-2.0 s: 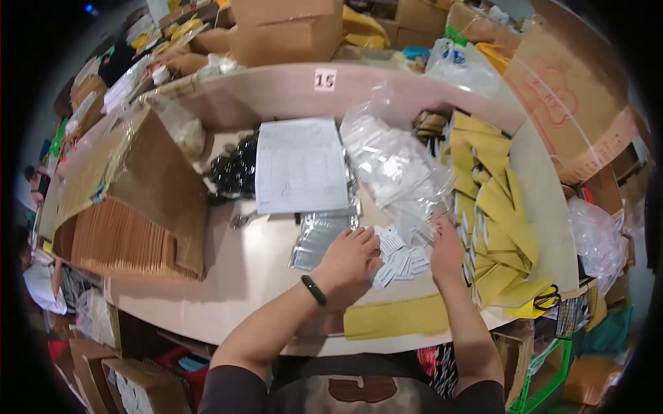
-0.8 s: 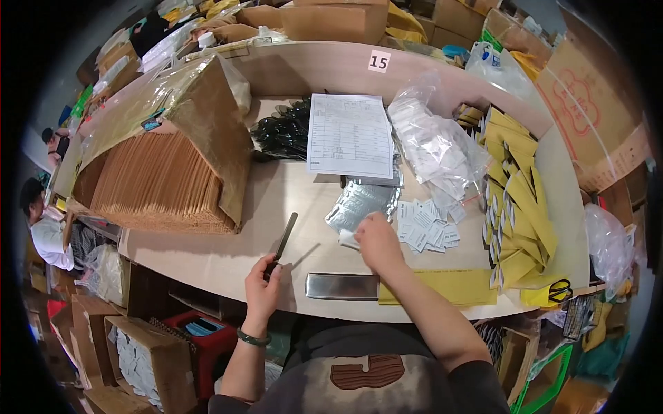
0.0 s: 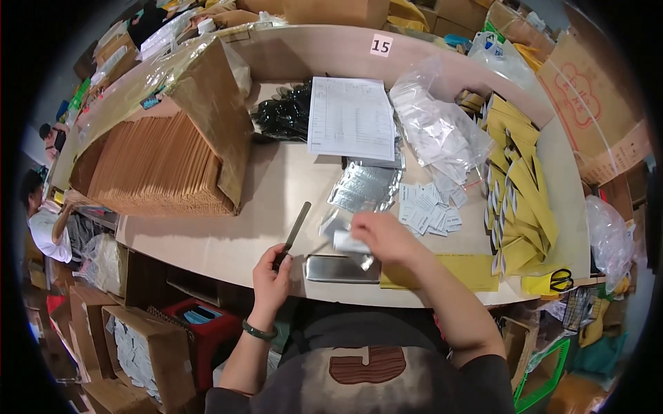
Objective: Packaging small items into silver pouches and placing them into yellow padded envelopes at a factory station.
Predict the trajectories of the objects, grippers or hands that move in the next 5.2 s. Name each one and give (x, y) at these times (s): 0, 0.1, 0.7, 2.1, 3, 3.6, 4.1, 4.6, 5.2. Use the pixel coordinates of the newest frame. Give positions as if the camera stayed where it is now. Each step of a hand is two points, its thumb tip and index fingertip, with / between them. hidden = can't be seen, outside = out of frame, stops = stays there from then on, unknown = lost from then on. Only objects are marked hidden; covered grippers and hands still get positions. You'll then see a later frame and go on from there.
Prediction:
metal scoop tray: (342, 269) (342, 269) (342, 269) (342, 269) (342, 269) (358, 239) (378, 244) (359, 273) (346, 270)
black plastic spoon: (293, 234) (316, 236) (325, 243) (338, 259) hidden hidden hidden hidden hidden
silver foil pouch: (344, 236) (336, 276) (336, 261) (330, 251) (342, 256) hidden hidden hidden hidden
small white packets: (349, 242) (342, 275) (348, 259) (352, 253) hidden hidden hidden hidden hidden
yellow paper envelope: (439, 271) (439, 271) (439, 271) (442, 265) (422, 270) (528, 230) (536, 210) stops
left hand: (289, 258)/(287, 247) (304, 259)/(303, 252) (310, 263)/(310, 255) (164, 168)/(163, 166) (345, 256)/(338, 242) (332, 285)/(316, 269) (349, 289)/(348, 264) (340, 293)/(348, 257) (328, 211)/(331, 202)
right hand: (352, 237)/(354, 235) (347, 273)/(348, 267) (352, 262)/(354, 249) (367, 276)/(356, 261) (365, 287)/(370, 262) (461, 235)/(464, 225) (397, 277)/(411, 273) (381, 263)/(386, 264) (448, 184)/(449, 183)

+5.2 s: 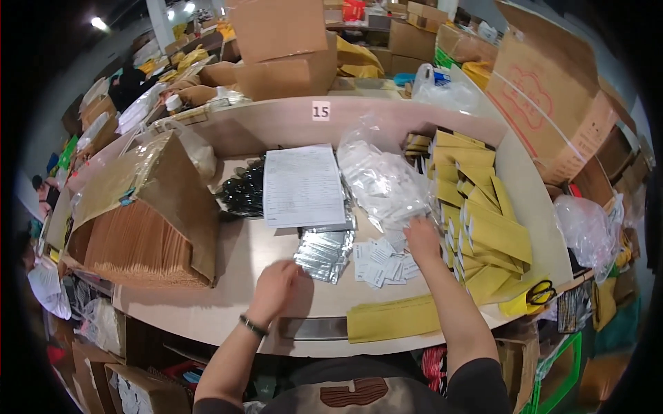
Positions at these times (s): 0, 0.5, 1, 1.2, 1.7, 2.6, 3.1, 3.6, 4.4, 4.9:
metal scoop tray: (313, 328) (313, 328) (313, 328) (313, 328) (313, 328) (313, 328) (313, 328) (313, 328) (313, 328) (302, 279)
black plastic spoon: hidden hidden (270, 241) (268, 245) (286, 253) (315, 331) (315, 331) (315, 331) hidden hidden
small white packets: hidden (418, 258) (366, 279) (323, 277) (327, 281) (323, 325) (323, 325) hidden hidden hidden
wooden chopsticks: hidden hidden hidden hidden hidden hidden hidden (308, 321) (332, 310) hidden
yellow paper envelope: (399, 318) (399, 318) (399, 318) (399, 318) (399, 318) (399, 318) (399, 318) (401, 316) (410, 318) (489, 269)
left hand: (293, 278)/(295, 269) (302, 229)/(300, 209) (269, 247)/(268, 233) (260, 259)/(260, 254) (278, 261)/(277, 258) (199, 261)/(194, 255) (165, 246)/(164, 244) (276, 327)/(274, 324) (330, 318)/(330, 307) (284, 308)/(271, 292)
right hand: (409, 230)/(410, 229) (428, 272)/(430, 269) (376, 285)/(377, 279) (337, 279)/(337, 272) (334, 271)/(340, 272) (345, 343)/(333, 331) (362, 341)/(351, 325) (356, 338)/(342, 326) (341, 337)/(339, 320) (388, 278)/(400, 273)

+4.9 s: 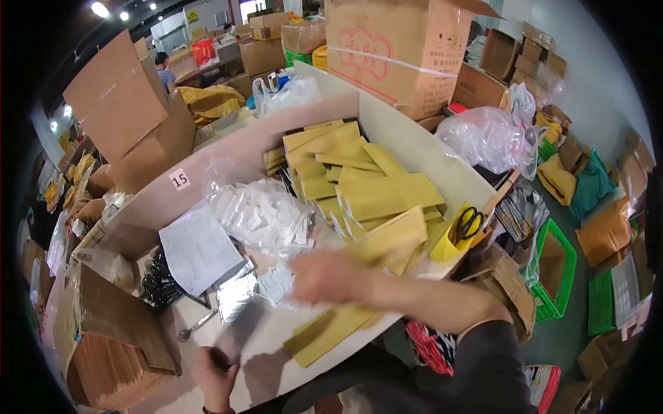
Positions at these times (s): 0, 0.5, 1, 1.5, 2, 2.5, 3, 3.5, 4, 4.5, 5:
metal scoop tray: (238, 331) (315, 268) (331, 198) (312, 323) (267, 350) (286, 367) (259, 375) stops
black plastic spoon: (198, 325) (198, 325) (198, 325) (198, 325) (198, 325) (198, 325) (198, 325) (198, 325) (212, 337) (209, 381) (260, 383)
silver foil pouch: hidden hidden hidden hidden hidden hidden hidden hidden hidden (245, 360) (268, 373)
small white packets: hidden hidden hidden hidden hidden hidden hidden (322, 276) (257, 298) (250, 354) (265, 369)
yellow paper envelope: (378, 243) (351, 165) hidden hidden hidden hidden hidden hidden hidden hidden hidden
yellow paper envelope: (331, 331) (331, 331) (331, 331) (331, 331) (342, 316) (345, 311) (341, 316) (289, 338) stops
left hand: (242, 363)/(223, 355) (334, 315)/(315, 286) (330, 256)/(313, 249) (324, 375)/(317, 352) (276, 387)/(257, 374) (283, 396)/(261, 368) (335, 347)/(322, 330) (230, 354)/(219, 342) (215, 351)/(211, 349) (213, 391)/(211, 387) (241, 382)/(239, 380)
right hand: (296, 298)/(306, 287) (353, 155)/(362, 165) (363, 205)/(366, 200) (330, 355)/(323, 340) (309, 342)/(326, 335) (310, 339)/(317, 337) (309, 235)/(306, 232) (331, 280)/(332, 278) (270, 308)/(271, 303) (260, 350)/(257, 345) (293, 378)/(274, 373)

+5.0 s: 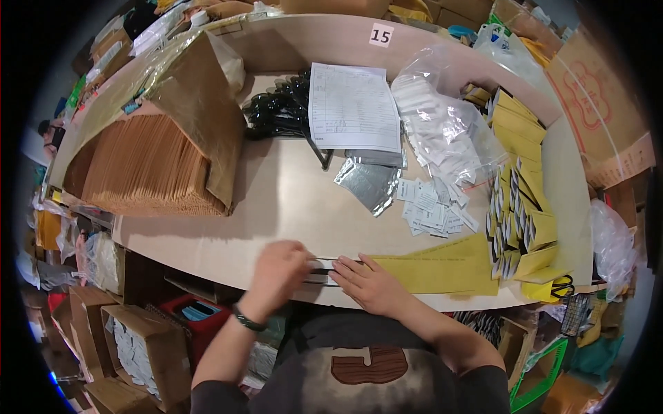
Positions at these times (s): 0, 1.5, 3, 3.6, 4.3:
metal scoop tray: (321, 272) (321, 272) (338, 233) (371, 257) (362, 261)
black plastic spoon: (319, 278) (338, 269) hidden hidden hidden
silver foil pouch: (323, 269) (327, 254) hidden hidden hidden
small white packets: (327, 265) (354, 258) hidden hidden hidden
yellow paper envelope: (430, 264) (443, 271) (529, 226) (541, 229) hidden
yellow paper envelope: hidden hidden (436, 271) (445, 277) (449, 275)
left hand: (296, 263)/(297, 260) (284, 250)/(282, 245) (314, 272)/(303, 257) (350, 315)/(366, 275) (331, 290)/(326, 259)
right hand: (348, 291)/(336, 275) (373, 286)/(374, 266) (461, 221)/(469, 213) (371, 286)/(378, 266) (387, 274)/(401, 279)

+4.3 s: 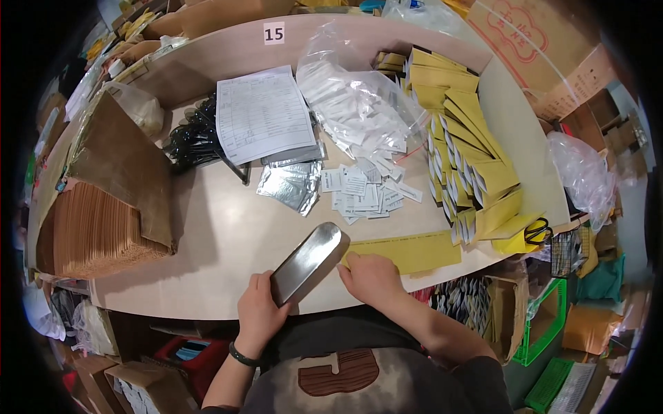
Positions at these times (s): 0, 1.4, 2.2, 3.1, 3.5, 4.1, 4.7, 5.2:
metal scoop tray: (309, 264) (282, 280) stops
black plastic spoon: hidden (212, 179) (228, 253) (282, 287) (282, 287) (282, 287) (282, 287) hidden
silver foil pouch: hidden hidden (278, 202) (273, 280) (273, 280) (273, 280) (273, 280) (286, 274)
small white packets: hidden (357, 179) (275, 219) (301, 276) (301, 276) (301, 276) (301, 276) (296, 267)
wooden chopsticks: hidden hidden hidden hidden hidden hidden (110, 300) (288, 281)
yellow paper envelope: (402, 254) (392, 260) (392, 260) (392, 260) (401, 254) (392, 261) stops
left hand: (287, 299)/(273, 271) (238, 193)/(244, 182) (227, 268)/(229, 263) (137, 238)/(133, 230) (125, 225)/(122, 223) (111, 234)/(109, 233) (122, 307)/(114, 297) (282, 283)/(265, 275)
right hand: (337, 270)/(355, 270) (359, 199)/(361, 193) (286, 222)/(286, 210) (318, 293)/(302, 284) (335, 294)/(319, 281) (331, 297)/(312, 284) (332, 302)/(314, 287) (326, 299)/(309, 279)

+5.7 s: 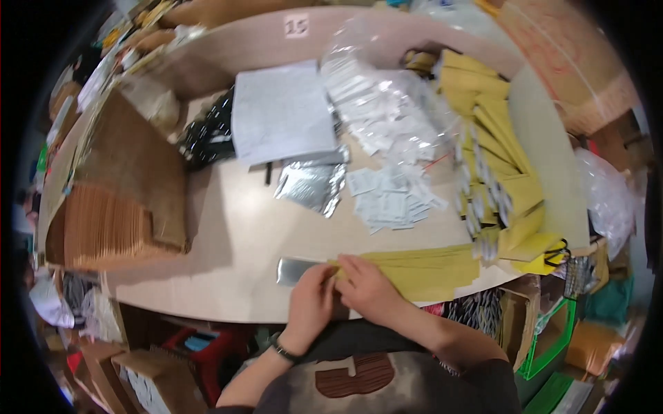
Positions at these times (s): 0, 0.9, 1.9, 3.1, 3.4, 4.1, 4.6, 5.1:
metal scoop tray: (297, 272) (368, 248) (298, 284) stops
black plastic spoon: hidden hidden hidden hidden hidden (284, 259) (304, 282) (304, 282)
silver foil pouch: hidden hidden hidden (314, 179) (317, 188) (292, 283) (302, 277) (302, 277)
small white packets: hidden hidden (421, 190) (319, 200) (324, 213) (306, 279) (321, 270) (321, 270)
yellow paper envelope: hidden (429, 273) (400, 275) (400, 275) (400, 275) (400, 275) (400, 275) (408, 271)
left hand: (333, 283)/(323, 268) (352, 309)/(354, 290) (259, 258)/(254, 237) (274, 189)/(278, 180) (280, 190)/(286, 183) (262, 281)/(263, 270) (153, 230)/(150, 225) (110, 250)/(116, 249)
right hand: (341, 298)/(339, 281) (371, 296)/(379, 277) (431, 204)/(433, 198) (326, 201)/(327, 198) (332, 219)/(334, 215) (317, 282)/(311, 269) (339, 299)/(326, 281) (357, 295)/(339, 285)

